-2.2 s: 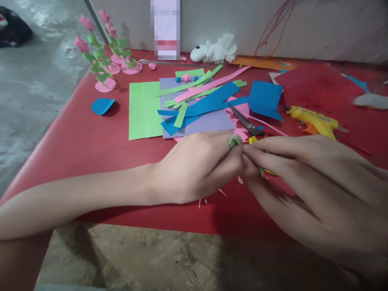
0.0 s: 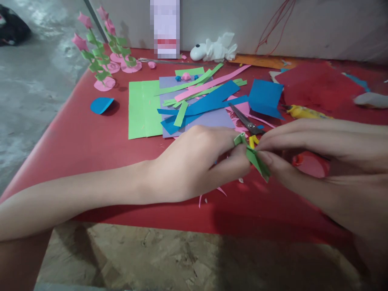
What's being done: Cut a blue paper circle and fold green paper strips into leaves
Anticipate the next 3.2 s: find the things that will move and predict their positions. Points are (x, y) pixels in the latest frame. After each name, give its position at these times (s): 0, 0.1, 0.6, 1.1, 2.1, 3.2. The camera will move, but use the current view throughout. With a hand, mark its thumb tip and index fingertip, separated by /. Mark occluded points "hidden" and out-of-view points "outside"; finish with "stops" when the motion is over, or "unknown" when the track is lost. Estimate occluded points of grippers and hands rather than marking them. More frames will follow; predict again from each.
folded green paper strip: (253, 155) (251, 150) (247, 137) (256, 146) (251, 138) (294, 132)
left hand: (235, 148)/(227, 174) (238, 145)/(226, 174) (239, 131)/(218, 159) (244, 138)/(217, 166) (242, 138)/(232, 168) (272, 156)/(292, 171)
right hand: (263, 156)/(259, 157) (276, 160)/(257, 154) (266, 162)/(244, 146) (267, 148)/(259, 147) (261, 157)/(248, 149) (298, 128)/(316, 75)

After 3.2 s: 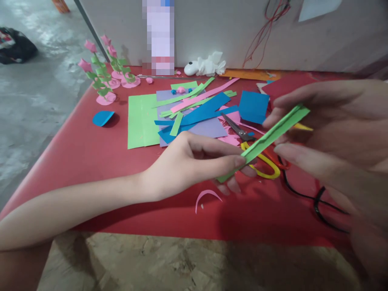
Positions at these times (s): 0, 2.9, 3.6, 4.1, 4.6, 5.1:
folded green paper strip: (264, 142) (230, 150) (226, 156) (225, 152) (224, 149) (227, 146)
left hand: (250, 162)/(265, 175) (237, 136)/(239, 148) (240, 151)/(231, 162) (237, 158)/(218, 180) (228, 150)/(228, 162) (228, 143)/(233, 151)

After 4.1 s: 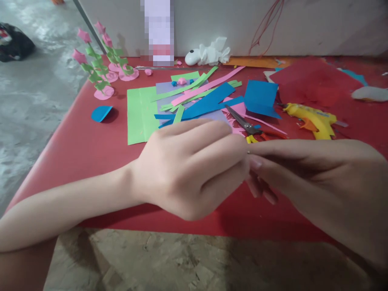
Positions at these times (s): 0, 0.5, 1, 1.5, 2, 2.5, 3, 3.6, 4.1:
folded green paper strip: (232, 146) (231, 143) (233, 140) (226, 146) (231, 143) (239, 146) (231, 152) (235, 152) (243, 168)
left hand: (246, 152)/(224, 177) (235, 143)/(235, 156) (236, 135)/(241, 145) (240, 143)/(243, 151) (244, 141)/(250, 144) (228, 136)/(229, 146) (234, 144)/(230, 157) (221, 142)/(216, 155) (245, 154)/(234, 154)
right hand: (242, 155)/(239, 177) (249, 146)/(244, 170) (264, 138)/(255, 156) (254, 143)/(248, 159) (265, 141)/(275, 171) (248, 140)/(261, 164) (244, 145)/(264, 168) (241, 142)/(258, 166) (240, 167)/(253, 184)

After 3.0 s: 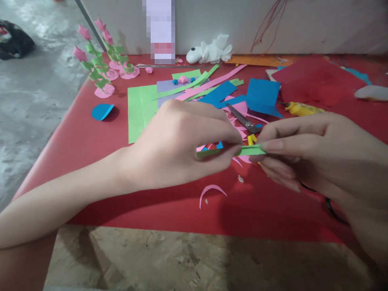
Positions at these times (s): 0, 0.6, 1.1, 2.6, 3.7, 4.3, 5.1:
folded green paper strip: (233, 150) (237, 151) (245, 166) (250, 90) (283, 136) (293, 132) (296, 153)
left hand: (237, 142)/(232, 156) (223, 141)/(218, 154) (248, 152)/(236, 153) (244, 131)/(234, 142) (234, 131)/(227, 138) (235, 129)/(231, 137) (244, 129)/(232, 140)
right hand: (246, 143)/(267, 166) (244, 141)/(260, 165) (242, 166)/(256, 183) (239, 143)/(234, 149) (234, 139)/(233, 154) (243, 144)/(232, 155) unknown

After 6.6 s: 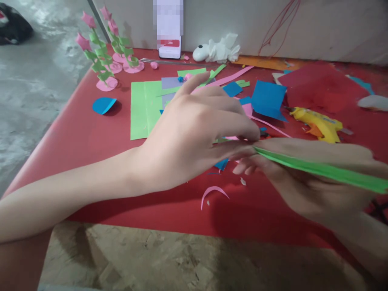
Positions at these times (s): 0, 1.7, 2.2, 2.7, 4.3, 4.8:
folded green paper strip: (303, 166) (320, 156) (323, 153) (324, 164) (328, 160) (350, 137)
left hand: (253, 140)/(252, 142) (257, 121)/(245, 137) (267, 124)/(248, 140) (253, 139)/(241, 145) (260, 142)/(256, 145) (278, 145)/(268, 159)

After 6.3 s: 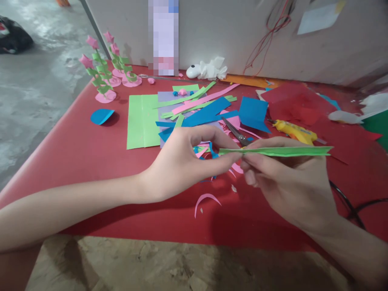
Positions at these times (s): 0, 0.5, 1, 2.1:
folded green paper strip: (277, 151) (291, 149) (285, 142) (297, 162)
left hand: (243, 157)/(238, 162) (249, 155)/(249, 158) (241, 146)/(241, 158) (220, 160)/(239, 167)
right hand: (241, 153)/(249, 149) (250, 151)/(260, 147) (254, 149)/(264, 155) (244, 159)/(251, 161)

